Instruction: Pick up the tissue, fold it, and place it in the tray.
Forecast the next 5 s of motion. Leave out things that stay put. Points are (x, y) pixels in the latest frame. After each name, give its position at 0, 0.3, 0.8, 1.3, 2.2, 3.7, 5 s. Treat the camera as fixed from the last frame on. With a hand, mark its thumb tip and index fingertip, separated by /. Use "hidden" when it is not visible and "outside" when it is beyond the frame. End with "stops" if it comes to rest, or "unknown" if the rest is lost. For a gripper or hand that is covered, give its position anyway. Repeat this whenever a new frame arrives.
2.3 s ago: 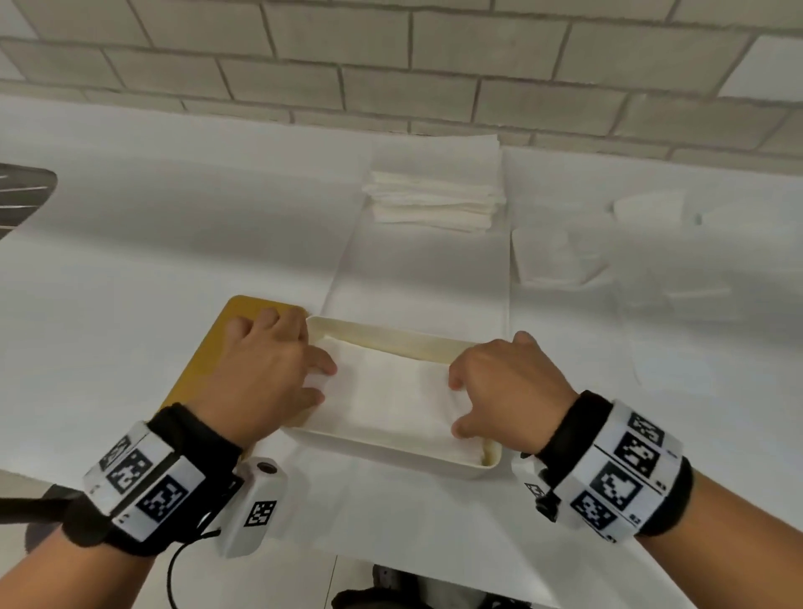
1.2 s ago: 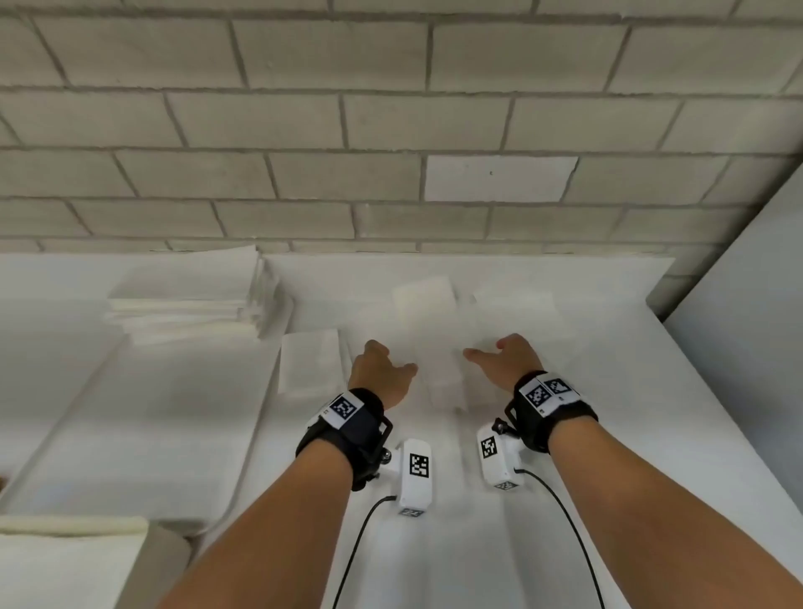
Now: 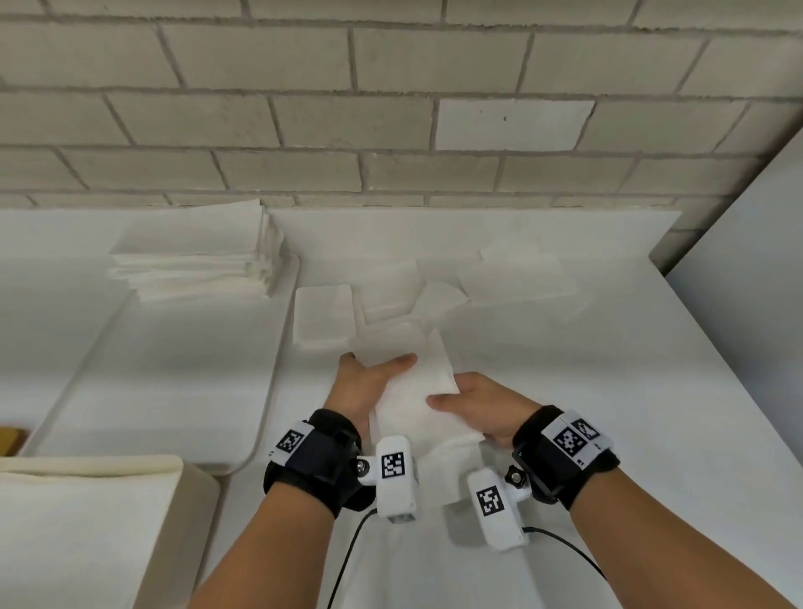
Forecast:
stack of white tissues: (414, 396) (417, 388) (422, 393) (418, 362) (445, 397) (442, 403) (436, 391)
left hand: (425, 355)/(400, 350) (425, 385)/(421, 372) (421, 381)/(424, 373) (397, 334)/(380, 298) (395, 415)/(389, 375) (393, 421)/(383, 380) (386, 393)/(387, 365)
right hand: (427, 397)/(417, 398) (428, 381)/(410, 401) (446, 380)/(433, 409) (450, 397)/(440, 385) (518, 424)/(502, 387) (496, 416)/(502, 368) (477, 397)/(481, 371)

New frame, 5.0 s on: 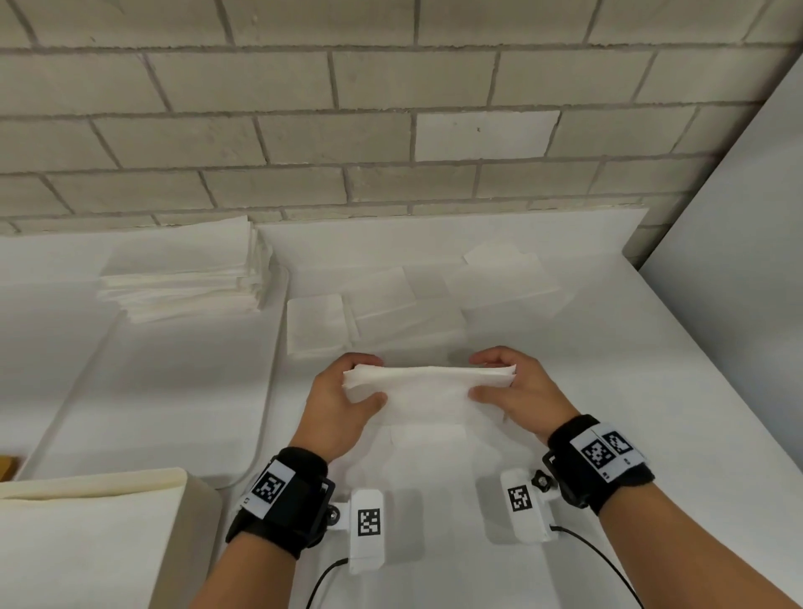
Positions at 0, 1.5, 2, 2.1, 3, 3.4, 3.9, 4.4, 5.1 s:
stack of white tissues: (429, 390) (422, 404) (423, 360) (423, 357) (434, 356) (405, 338) (239, 395) (182, 523) (51, 549)
left hand: (381, 395)/(381, 368) (420, 395)/(416, 371) (441, 389)/(412, 338) (439, 383)/(408, 330) (354, 346)/(371, 328) (320, 347)/(330, 331) (15, 457)/(15, 440) outside (213, 428)/(228, 417)
right hand: (470, 393)/(471, 368) (424, 419)/(412, 385) (425, 398)/(421, 351) (429, 398)/(426, 350) (485, 351)/(510, 335) (466, 339)/(463, 325) (210, 425)/(219, 407) (93, 586)/(132, 527) (336, 421)/(348, 410)

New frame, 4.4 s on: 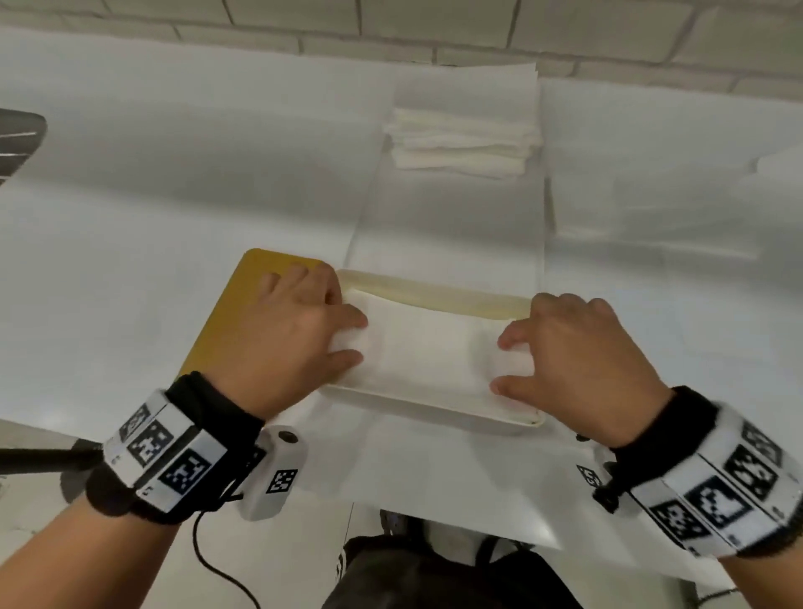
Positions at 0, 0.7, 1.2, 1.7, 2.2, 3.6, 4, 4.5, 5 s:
stack of white tissues: (429, 358) (376, 345) stops
stack of white tissues: (671, 226) (671, 226) (671, 226) (703, 232) (666, 288) (719, 260) (770, 252) outside outside
left hand: (354, 369)/(358, 334) (711, 255)/(693, 252) (679, 248)/(675, 217) (676, 213)/(669, 213) (663, 223)/(660, 238) (602, 223)/(584, 205) (694, 219)/(653, 221) (777, 201)/(749, 203) (728, 172)/(774, 177)
right hand: (479, 375)/(488, 340) (688, 296)/(693, 289) (706, 308)/(734, 274) (733, 281)/(771, 298) (710, 283)/(725, 300) (766, 239)/(753, 240) outside outside outside

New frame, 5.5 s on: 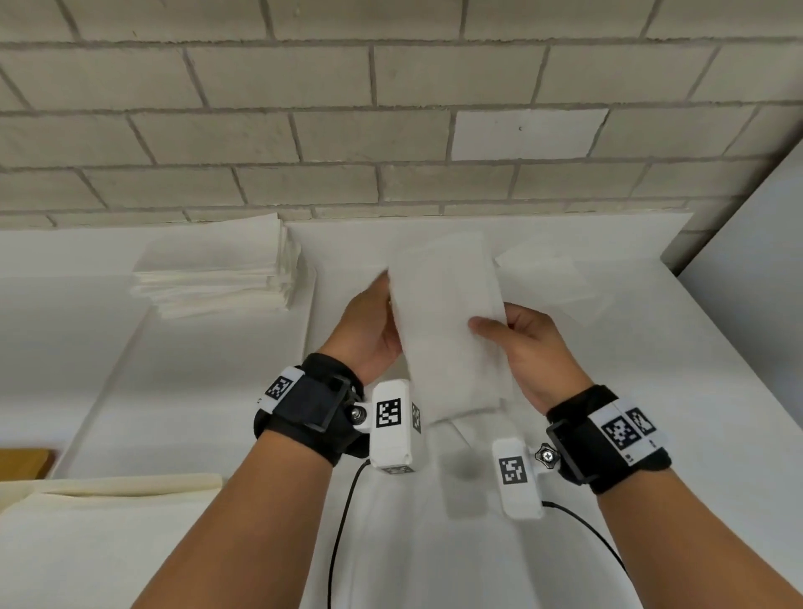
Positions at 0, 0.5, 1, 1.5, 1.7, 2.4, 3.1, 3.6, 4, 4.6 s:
stack of white tissues: (448, 329) (426, 373) (398, 387) (403, 393) (405, 388) (472, 380) (476, 357) (512, 386) (514, 376) (486, 378)
left hand: (407, 270)/(433, 279) (427, 356)/(426, 348) (386, 368)/(384, 363) (386, 369)/(382, 364) (389, 365)/(389, 358) (454, 350)/(469, 362) (464, 309)/(475, 317) (417, 322)/(412, 306) (455, 354)/(427, 326) (473, 348)/(484, 355)
right hand: (474, 323)/(463, 314) (471, 355)/(480, 328) (487, 399)/(503, 386) (530, 416)/(526, 398) (524, 388)/(524, 369) (484, 321)/(477, 295) (478, 372)/(471, 361) (520, 380)/(514, 369) (521, 370)/(516, 358) (501, 378)/(490, 362)

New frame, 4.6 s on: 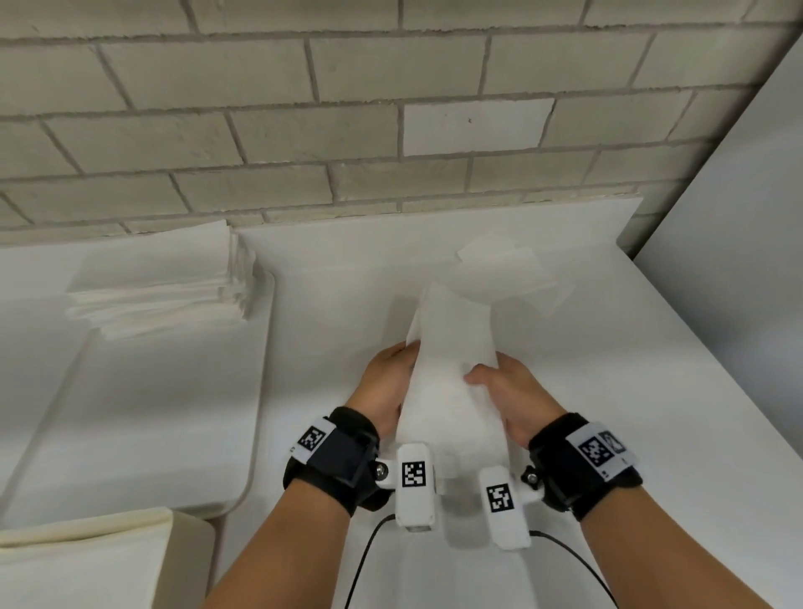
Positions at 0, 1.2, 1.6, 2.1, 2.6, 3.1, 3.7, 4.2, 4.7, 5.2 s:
stack of white tissues: (452, 377) (434, 391) (418, 382) (410, 360) (433, 364) (432, 388) (438, 362) (429, 375) (432, 385) (433, 380)
left hand: (436, 347)/(448, 354) (414, 367)/(423, 357) (401, 357)/(399, 341) (381, 346)/(374, 324) (386, 373)/(371, 343) (385, 402)/(370, 383) (382, 371)/(372, 362) (389, 385)/(370, 374) (390, 396)/(376, 391) (392, 400)/(376, 388)
right hand: (467, 375)/(456, 359) (443, 362)/(444, 353) (437, 418)/(427, 388) (450, 380)/(444, 357) (477, 370)/(489, 335) (477, 396)/(484, 344) (471, 382)/(481, 354) (469, 395)/(474, 370) (466, 396)/(471, 378) (465, 393)/(475, 369)

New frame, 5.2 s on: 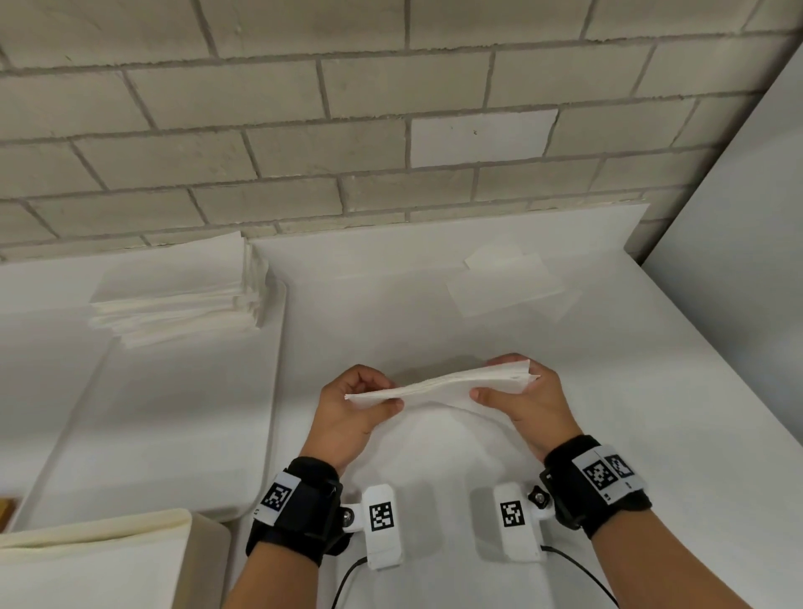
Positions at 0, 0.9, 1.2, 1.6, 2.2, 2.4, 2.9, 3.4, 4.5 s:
stack of white tissues: (442, 385) (445, 409) (433, 353) (431, 356) (433, 359) (434, 350) (437, 368) (441, 367) (279, 417)
left hand: (402, 405)/(385, 393) (436, 407)/(430, 369) (431, 349)/(423, 335) (453, 377)/(433, 337) (449, 361)/(436, 326) (436, 342)/(432, 331) (377, 356)/(360, 331) (385, 373)/(391, 355) (184, 429)/(198, 425)
right hand: (473, 399)/(484, 374) (468, 390)/(463, 382) (445, 396)/(444, 367) (440, 390)/(427, 362) (440, 391)/(422, 368) (436, 389)/(426, 366) (493, 362)/(485, 349) (484, 366)/(478, 354) (369, 398)/(371, 351)

